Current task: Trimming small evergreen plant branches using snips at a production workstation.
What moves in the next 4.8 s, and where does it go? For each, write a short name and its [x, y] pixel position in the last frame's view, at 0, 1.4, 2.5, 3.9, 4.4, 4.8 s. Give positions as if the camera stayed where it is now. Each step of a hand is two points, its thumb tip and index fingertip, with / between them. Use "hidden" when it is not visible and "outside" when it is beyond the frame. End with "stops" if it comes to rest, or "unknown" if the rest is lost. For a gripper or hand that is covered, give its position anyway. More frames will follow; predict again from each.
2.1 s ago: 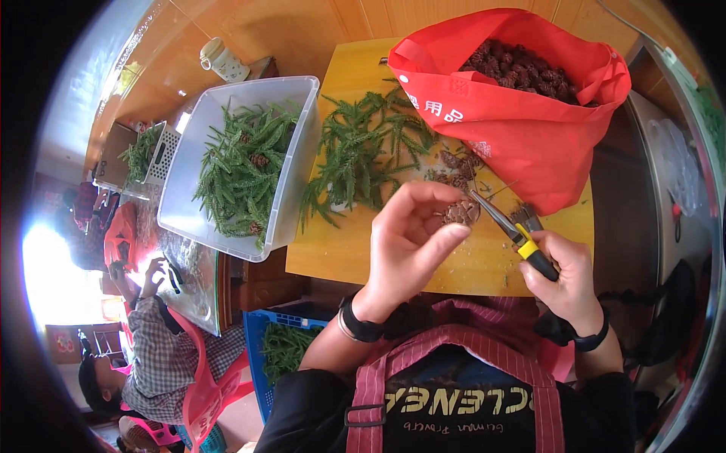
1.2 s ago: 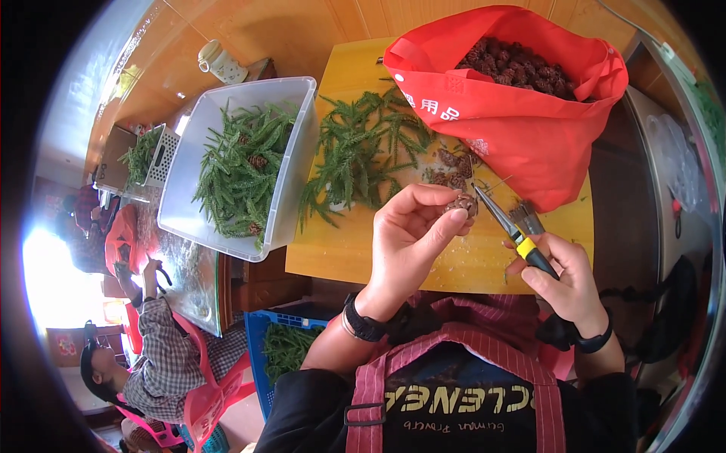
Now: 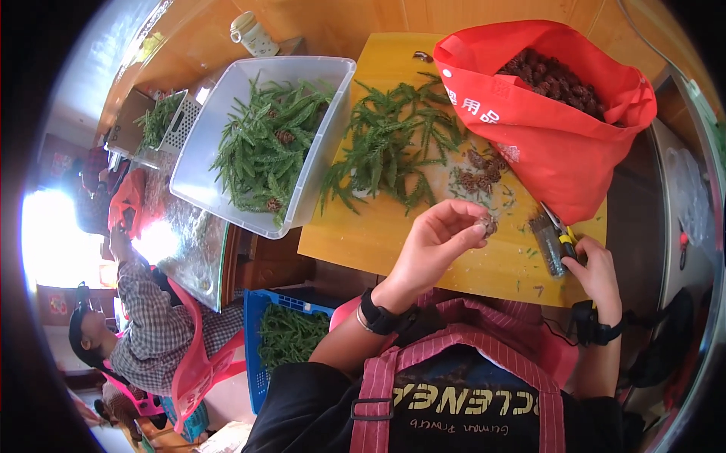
yellow and black needle-nose pliers: [564, 236] [590, 245] stops
small brown pine cone: [485, 225] [532, 222] [527, 210] [543, 220] [543, 223] [535, 220]
green evergreen sprig: hidden [446, 198] [474, 198] [491, 204] [485, 216] [482, 213]
left hand: [478, 228]/[481, 212] [430, 199]/[427, 182] [426, 206]/[435, 177] [483, 234]/[481, 212] [478, 220]/[483, 209] [468, 208]/[472, 199]
right hand: [570, 262]/[583, 255] [536, 222]/[525, 206] [501, 208]/[499, 198] [515, 222]/[516, 204] [523, 217]/[516, 181] [509, 219]/[514, 205]

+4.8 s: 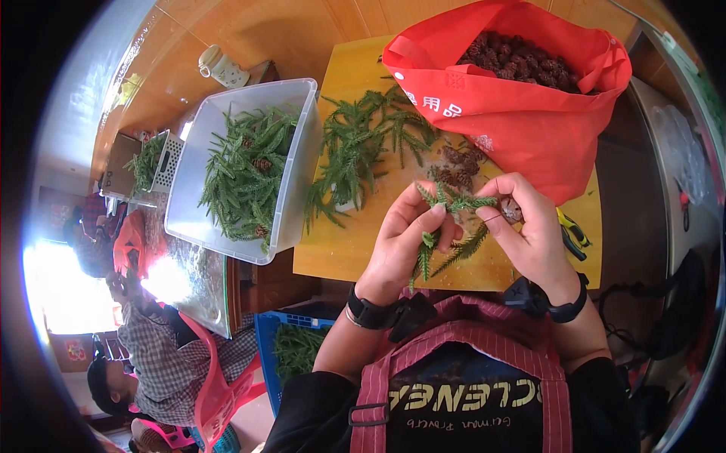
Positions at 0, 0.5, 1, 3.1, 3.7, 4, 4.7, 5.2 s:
small brown pine cone: [512, 210] [510, 219] [522, 229] [490, 275] [497, 244] [486, 238] [481, 242] [476, 230]
green evergreen sprig: [455, 212] [458, 227] [459, 273] [467, 206] [474, 209] [470, 209] [470, 208] [476, 207]
left hand: [440, 209]/[443, 199] [451, 228]/[459, 214] [470, 256]/[477, 195] [451, 213]/[447, 199] [460, 223]/[457, 210] [457, 220]/[456, 207] [455, 217]/[453, 204] [464, 221]/[463, 209]
right hand: [484, 213]/[488, 198] [484, 220]/[486, 210] [488, 238]/[488, 234] [495, 282]/[485, 264] [497, 252]/[488, 232] [487, 240]/[479, 224] [488, 238]/[476, 226] [473, 241]/[485, 217]

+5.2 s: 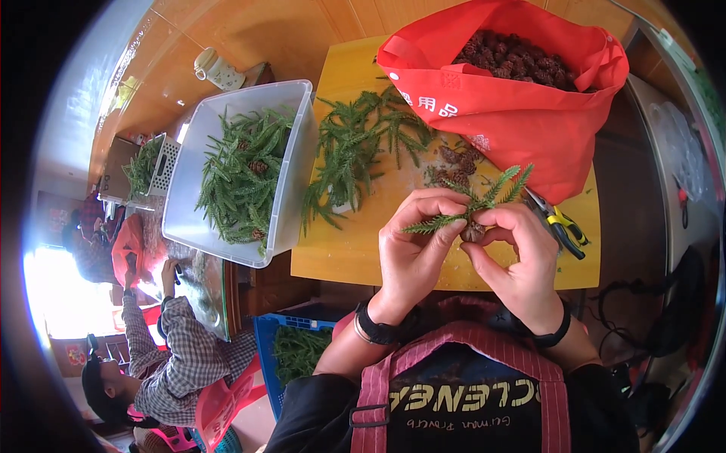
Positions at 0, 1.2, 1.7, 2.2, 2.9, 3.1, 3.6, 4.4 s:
small brown pine cone: [473, 231] [484, 213] [482, 218] [489, 232] [489, 244] [491, 243] [491, 242] hidden
green evergreen sprig: [473, 208] [482, 208] [483, 209] [484, 232] [484, 246] [488, 239] [486, 237] [484, 250]
left hand: [461, 222]/[460, 211] [465, 215]/[465, 200] [466, 220]/[465, 206] [475, 234]/[475, 219] [487, 245]/[480, 234] [486, 244]/[476, 233] [483, 236]/[475, 228] [490, 246]/[482, 239]
right hand: [470, 243]/[483, 219] [484, 226]/[504, 207] [487, 228]/[515, 186] [501, 218]/[498, 199] [496, 226]/[505, 214] [501, 221]/[510, 210] [509, 228]/[508, 214] [500, 232]/[507, 220]

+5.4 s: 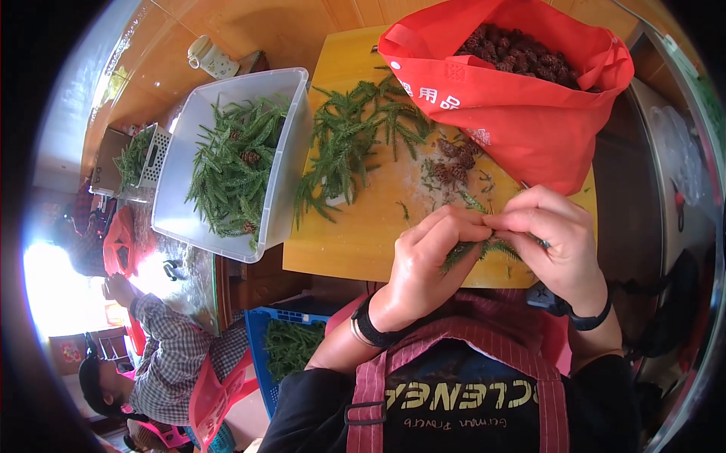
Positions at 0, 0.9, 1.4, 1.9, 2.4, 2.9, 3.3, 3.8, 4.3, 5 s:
yellow and black needle-nose pliers: [525, 187] [552, 217] [575, 230] [539, 261] [542, 257] [551, 221] [534, 223] [558, 227] [535, 245] [540, 238]
small brown pine cone: hidden [456, 277] [456, 283] [459, 300] [460, 293] [459, 279] [458, 268] [457, 254] [453, 279] [454, 277]
green evergreen sprig: [482, 242] [470, 290] [468, 298] [466, 315] [467, 309] [472, 234] [456, 176] [475, 260] [467, 295] [472, 244]
left hand: [478, 241]/[479, 233] [447, 274]/[438, 253] [450, 276]/[445, 257] [454, 292]/[452, 273] [458, 293]/[453, 271] [463, 225]/[459, 215] [456, 216]/[460, 206] [457, 249]/[444, 232] [443, 270]/[440, 249] [459, 239]/[451, 232]
right hand: [504, 236]/[500, 221] [556, 241]/[567, 216] [579, 255]/[589, 253] [557, 282]/[571, 266] [561, 268]/[576, 258] [568, 242]/[581, 234] [555, 248]/[568, 244] [580, 257]/[579, 247] [553, 270]/[554, 253] [554, 257]/[571, 252]

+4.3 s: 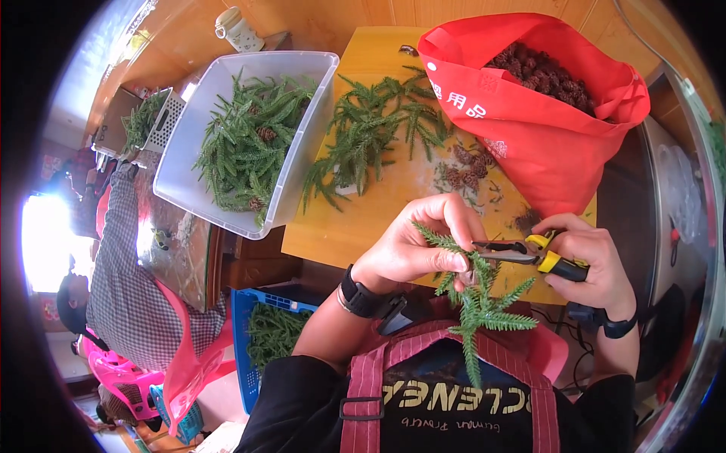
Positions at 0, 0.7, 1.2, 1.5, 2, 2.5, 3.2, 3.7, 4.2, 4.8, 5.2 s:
yellow and black needle-nose pliers: [541, 255] [546, 250] [540, 220] [529, 198] stops
small brown pine cone: [467, 275] [465, 274] [464, 274] [478, 289] [480, 293] [483, 297] [485, 294] hidden hidden hidden hidden
green evergreen sprig: [479, 292] [484, 245] [474, 284] [486, 300] [493, 290] [490, 313] [491, 309] [495, 299] [502, 274] [495, 287] [503, 236]
left hand: [460, 265]/[457, 245] [472, 240]/[467, 231] [464, 273]/[456, 256] [475, 287]/[474, 269] [489, 283]/[484, 268] [490, 300]/[483, 278] [493, 294]/[487, 275] [493, 290]/[488, 273] [490, 271]/[495, 262] [489, 277]/[488, 262] [487, 264]/[495, 258]
right hand: [554, 282]/[557, 266] [556, 270]/[572, 267] [550, 248]/[559, 238] [512, 279]/[512, 251] [509, 266]/[519, 254] [521, 270]/[516, 261] [526, 274]/[532, 266] [526, 265]/[534, 249] [530, 261]/[543, 246] [531, 258]/[538, 247] [532, 245]/[545, 235]

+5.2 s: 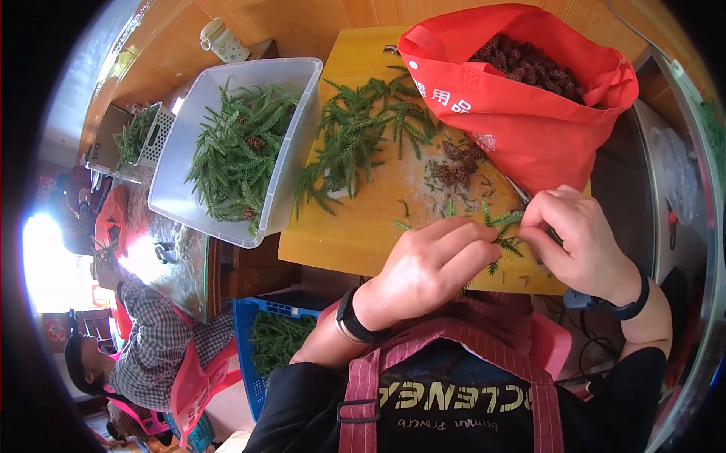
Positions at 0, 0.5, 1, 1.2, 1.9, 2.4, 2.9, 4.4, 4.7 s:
yellow and black needle-nose pliers: [520, 193] [520, 193] [520, 193] [520, 193] [520, 193] [520, 193] [520, 193] [593, 250] [555, 254]
green evergreen sprig: [495, 231] [491, 296] [498, 258] [496, 277] [494, 305] [496, 300] [494, 294] [480, 255] [481, 251]
left hand: [480, 259]/[488, 253] [485, 282]/[480, 264] [482, 261]/[485, 249] [488, 270]/[481, 256] [485, 282]/[477, 263] [486, 285]/[477, 263] [484, 277]/[476, 256] [460, 253]/[466, 232] [466, 250]/[471, 231]
right hand: [524, 238]/[536, 228] [522, 262]/[532, 248] [531, 245]/[537, 226] [521, 247]/[524, 227] [519, 267]/[515, 258] [526, 254]/[515, 254] [519, 242]/[508, 234] [599, 278]/[579, 262] [556, 292]/[571, 272]

